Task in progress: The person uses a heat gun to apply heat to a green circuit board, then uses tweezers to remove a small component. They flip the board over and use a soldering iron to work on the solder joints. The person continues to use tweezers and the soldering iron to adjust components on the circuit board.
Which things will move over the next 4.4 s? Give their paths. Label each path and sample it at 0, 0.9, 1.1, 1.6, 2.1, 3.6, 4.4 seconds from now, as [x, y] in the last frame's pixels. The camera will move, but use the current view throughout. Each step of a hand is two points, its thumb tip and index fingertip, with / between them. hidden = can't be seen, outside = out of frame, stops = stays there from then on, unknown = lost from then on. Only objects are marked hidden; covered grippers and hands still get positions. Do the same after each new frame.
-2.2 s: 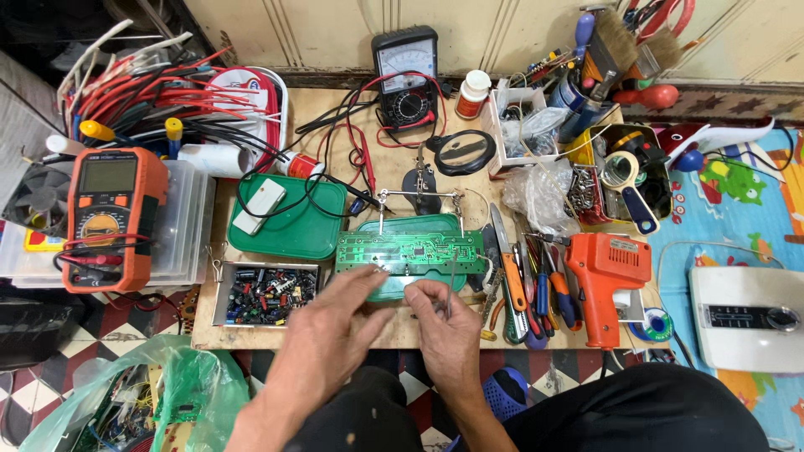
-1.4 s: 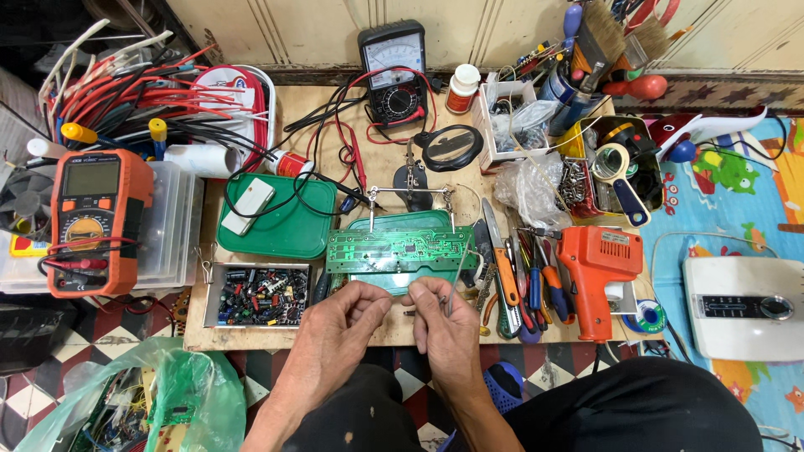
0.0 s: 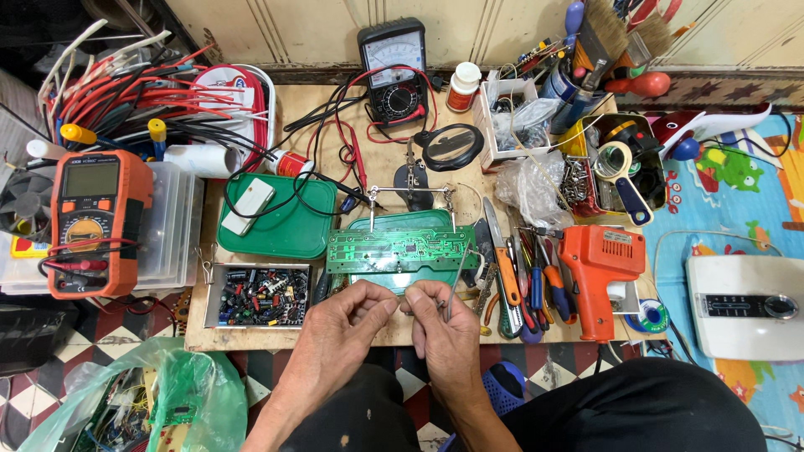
left hand: [393, 304]/[399, 308] [390, 299]/[393, 304] [390, 299]/[394, 306] [391, 304]/[394, 313] [380, 263]/[383, 270] [387, 256]/[389, 263] [387, 258]/[388, 266]
right hand: [416, 292]/[406, 294] [396, 295]/[378, 287] [398, 293]/[389, 287] [419, 285]/[410, 282] [439, 284]/[440, 260] stops

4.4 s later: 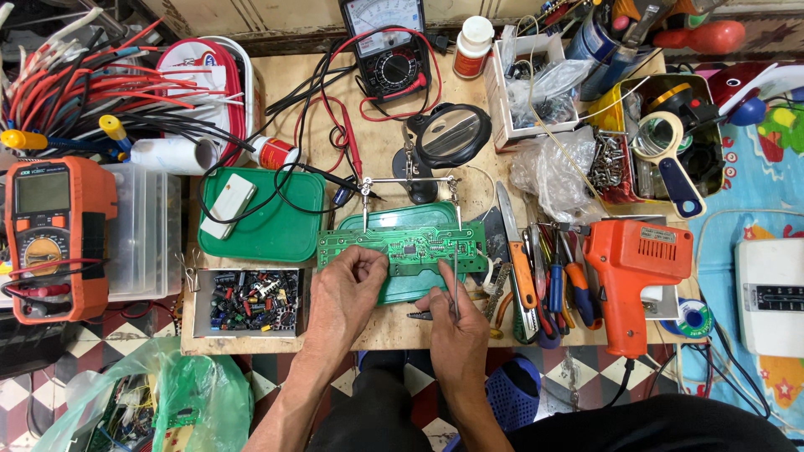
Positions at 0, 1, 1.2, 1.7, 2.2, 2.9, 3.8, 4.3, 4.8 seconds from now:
right hand: [436, 292]/[443, 262] [435, 292]/[444, 263] [436, 292]/[437, 267] [435, 292]/[444, 261] [435, 293]/[441, 264] [434, 292]/[440, 265] [436, 292]/[423, 284] [436, 291]/[439, 264] [435, 290]/[415, 304]

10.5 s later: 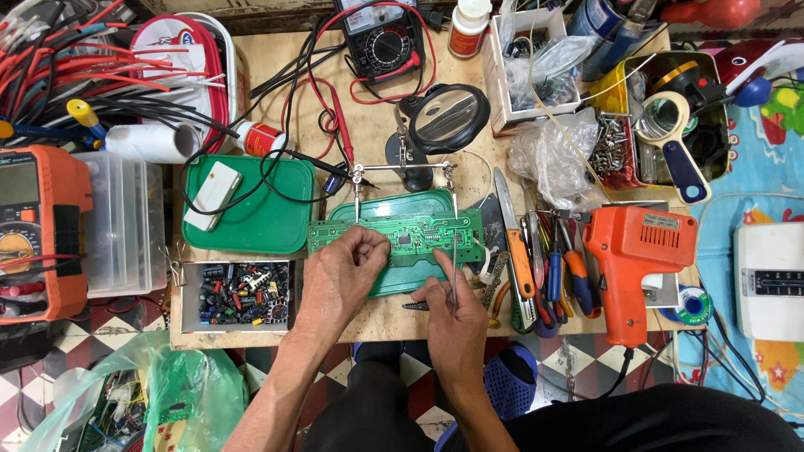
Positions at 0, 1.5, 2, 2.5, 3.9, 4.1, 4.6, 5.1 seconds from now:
right hand: [431, 281]/[440, 249] [432, 281]/[438, 249] [431, 281]/[437, 249] [432, 280]/[436, 249] [432, 280]/[438, 248] [432, 280]/[438, 248] [431, 280]/[438, 248] [442, 283]/[424, 278]

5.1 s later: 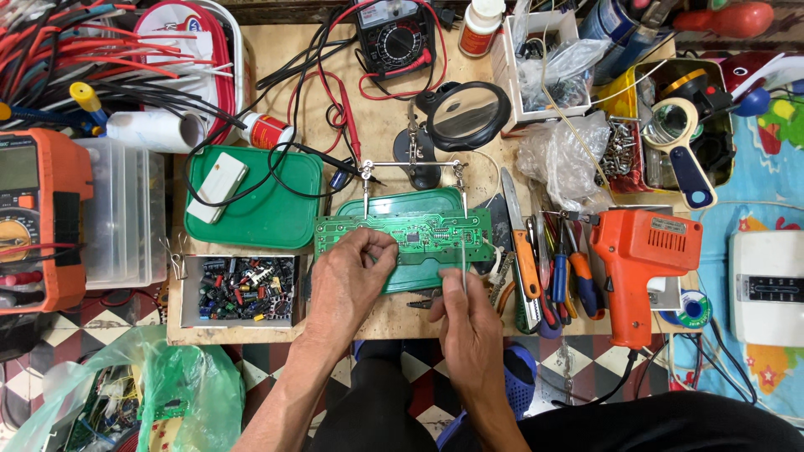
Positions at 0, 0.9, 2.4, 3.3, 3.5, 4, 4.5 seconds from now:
looped metal tweezers: [464, 267] hidden [483, 269] [482, 269] stops
right hand: [453, 281]/[433, 276] [541, 360]/[443, 287] [440, 255]/[437, 246] stops

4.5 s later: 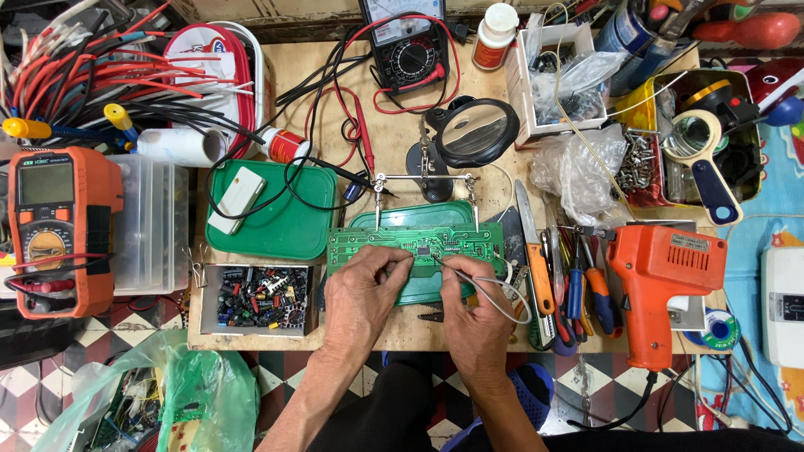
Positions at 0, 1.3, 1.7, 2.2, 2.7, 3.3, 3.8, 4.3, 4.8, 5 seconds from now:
looped metal tweezers: [486, 288] [482, 302] [477, 312] [485, 307] [458, 257] [426, 239] [420, 235] [457, 235] [485, 283] [476, 291]
left hand: [407, 262]/[408, 261] [402, 264]/[406, 263] [402, 265]/[407, 262] [404, 264]/[407, 261] [406, 261]/[408, 257] [405, 261]/[409, 257] [408, 261]/[409, 257] [417, 276]/[409, 255] [418, 282]/[407, 250] [419, 285]/[422, 244]
right hand: [450, 273]/[445, 262] [446, 276]/[440, 264] [445, 277]/[434, 263] [449, 276]/[441, 263] [450, 253]/[440, 242] [442, 258]/[431, 250] [439, 257]/[440, 250] [464, 265]/[463, 264] [474, 313]/[473, 309] [469, 322]/[464, 322]

